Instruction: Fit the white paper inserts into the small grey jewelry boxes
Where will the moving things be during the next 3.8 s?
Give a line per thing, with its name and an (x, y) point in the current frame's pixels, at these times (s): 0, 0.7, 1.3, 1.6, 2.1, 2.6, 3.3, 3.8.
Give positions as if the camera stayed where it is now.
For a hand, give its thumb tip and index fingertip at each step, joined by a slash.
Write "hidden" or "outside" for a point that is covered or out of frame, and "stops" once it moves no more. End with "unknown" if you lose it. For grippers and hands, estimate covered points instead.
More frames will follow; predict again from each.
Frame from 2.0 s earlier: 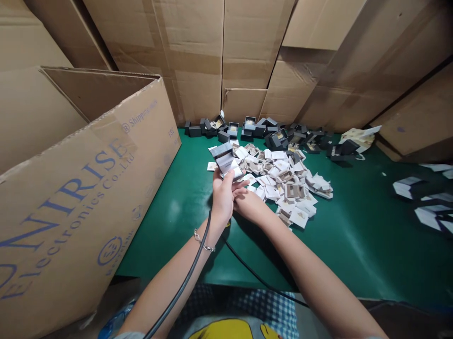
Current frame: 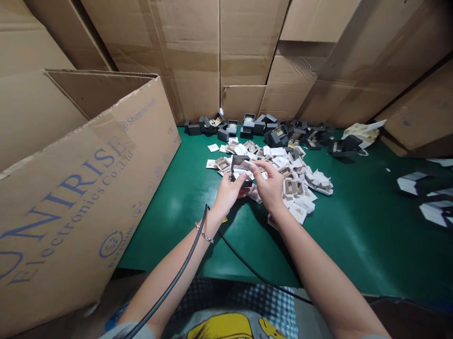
small grey hinged jewelry box: (241, 171) (241, 173) (243, 172) (245, 174) (254, 179) stops
white folded paper insert: (247, 166) (243, 171) (245, 170) (247, 169) (253, 170) stops
left hand: (247, 172)/(241, 174) (246, 174)/(237, 174) (251, 178)/(240, 174) (252, 177)/(243, 178) (255, 177)/(248, 180) (259, 182)/(251, 181) stops
right hand: (253, 167)/(250, 165) (250, 171)/(245, 170) (251, 169)/(247, 168) (254, 168)/(251, 168) (254, 167)/(259, 158) (253, 166)/(254, 166) stops

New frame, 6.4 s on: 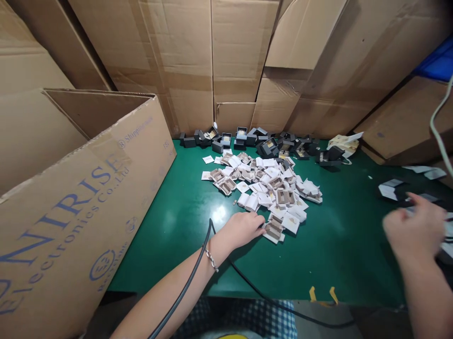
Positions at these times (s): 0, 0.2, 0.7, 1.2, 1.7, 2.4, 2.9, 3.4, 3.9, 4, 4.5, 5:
small grey hinged jewelry box: hidden hidden hidden (293, 154) (251, 181) (217, 183) (214, 181) (213, 176) (219, 177) (222, 178) (232, 183) (241, 182)
left hand: (264, 230)/(258, 229) (260, 226)/(256, 229) (260, 222)/(255, 227) (261, 217)/(258, 219) (242, 192)/(243, 182) (222, 187)/(219, 184) (215, 183)/(216, 181) (213, 181)/(213, 177) (222, 181)/(220, 179) (224, 182)/(222, 180) (237, 187)/(232, 188) (250, 195)/(232, 190)
right hand: (397, 206)/(407, 190) (322, 171)/(318, 167) (283, 165)/(292, 166) (301, 155)/(302, 160) (254, 186)/(259, 194) (245, 195)/(252, 196) (240, 197)/(245, 190) (251, 194)/(249, 197) (249, 201)/(245, 202) (250, 200)/(248, 203) (259, 182)/(257, 182) (254, 186)/(249, 181)

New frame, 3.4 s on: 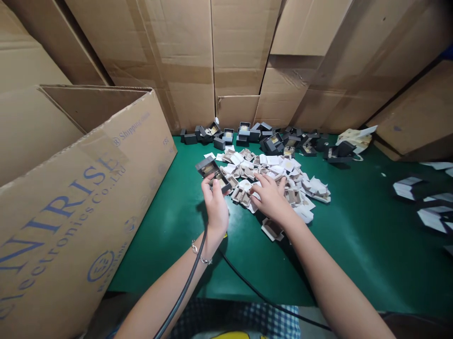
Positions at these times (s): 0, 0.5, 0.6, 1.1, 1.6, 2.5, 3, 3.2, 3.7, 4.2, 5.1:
small grey hinged jewelry box: (213, 174) (220, 176) (222, 176) (233, 182) (242, 180) (246, 183) (248, 184) (248, 185) (251, 188) (248, 186) (259, 191)
white folded paper insert: hidden hidden hidden (257, 181) (248, 183) (247, 190) (246, 190) (246, 190) (250, 193) (247, 191) (256, 197)
left hand: (213, 180)/(213, 176) (222, 180)/(220, 178) (224, 181)/(223, 179) (239, 186)/(233, 186) (252, 195)/(233, 189) unknown
right hand: (253, 193)/(251, 196) (251, 200)/(247, 201) (253, 199)/(250, 202) (262, 180)/(260, 181) (257, 185)/(251, 180) (256, 191)/(248, 187) (254, 187)/(248, 185) (255, 187)/(250, 188) (256, 188)/(254, 188) (256, 181)/(261, 172) (251, 190)/(248, 184)

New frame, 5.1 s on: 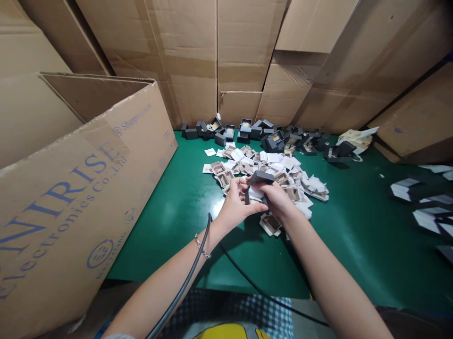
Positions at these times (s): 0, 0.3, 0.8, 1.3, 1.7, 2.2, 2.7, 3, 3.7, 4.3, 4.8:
small grey hinged jewelry box: (259, 186) (260, 187) (257, 184) (257, 186) (255, 184) (258, 187) (261, 194) (242, 178) (243, 178) (252, 184) (250, 182)
white folded paper insert: (256, 192) (257, 193) (254, 190) (254, 191) (251, 191) (248, 187) (245, 183) (243, 181) (243, 180) (251, 188) (251, 187)
left hand: (268, 208)/(246, 185) (267, 206)/(245, 186) (264, 203)/(244, 183) (265, 205)/(245, 180) (264, 203)/(245, 179) (265, 208)/(248, 181) (267, 216)/(249, 185) (257, 194)/(227, 173) (250, 189)/(225, 172) (256, 190)/(241, 174) (253, 185)/(250, 180)
right hand: (252, 185)/(248, 179) (252, 184)/(249, 179) (256, 181)/(253, 174) (255, 182)/(252, 177) (247, 189)/(244, 183) (247, 193)/(247, 189) (250, 196)/(243, 186) (250, 183)/(243, 179) (243, 193)/(243, 195) (267, 168)/(264, 171) (258, 175)/(259, 173)

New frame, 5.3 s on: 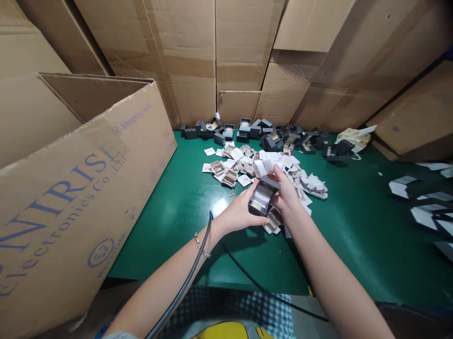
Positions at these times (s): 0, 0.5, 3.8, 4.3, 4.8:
small grey hinged jewelry box: (263, 197) (266, 197) (270, 191) (276, 189) (265, 188)
white folded paper insert: (260, 200) (263, 200) hidden hidden (267, 189)
white folded paper insert: (264, 169) (266, 169) (266, 168) (274, 165) (276, 165)
left hand: (271, 222)/(262, 179) (269, 210)/(254, 177) outside (272, 178)/(272, 169) (277, 199)/(252, 179)
right hand: (272, 162)/(264, 167) (275, 162)/(270, 164) (274, 163)/(266, 165) (281, 163)/(277, 167) (284, 163)/(284, 167)

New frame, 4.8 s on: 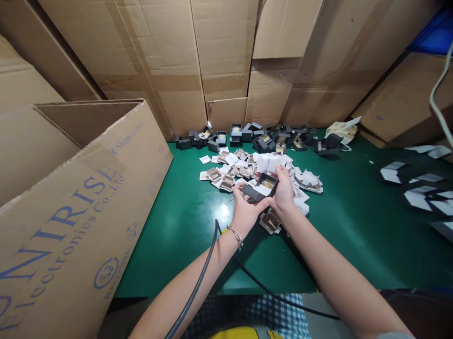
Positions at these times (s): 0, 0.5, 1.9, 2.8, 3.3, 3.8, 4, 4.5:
small grey hinged jewelry box: (260, 189) (242, 181) (234, 186) (231, 186) (236, 187) (233, 185) stops
white folded paper insert: (262, 190) hidden (232, 190) (229, 190) (234, 191) hidden hidden hidden
white folded paper insert: (268, 166) (257, 169) (251, 174) (245, 177) (248, 179) (253, 177) (255, 176) (247, 177)
left hand: (272, 199)/(247, 182) (234, 177)/(240, 178) (223, 176)/(236, 175) (222, 176)/(234, 174) (226, 177)/(239, 175) (219, 175)/(223, 171) (227, 177)/(223, 170) (231, 178)/(223, 169)
right hand: (275, 163)/(275, 167) (265, 167)/(268, 169) (257, 174)/(255, 172) (245, 190)/(245, 164) (247, 191)/(243, 169) (250, 176)/(248, 169) (253, 173)/(248, 171) (244, 181)/(241, 172)

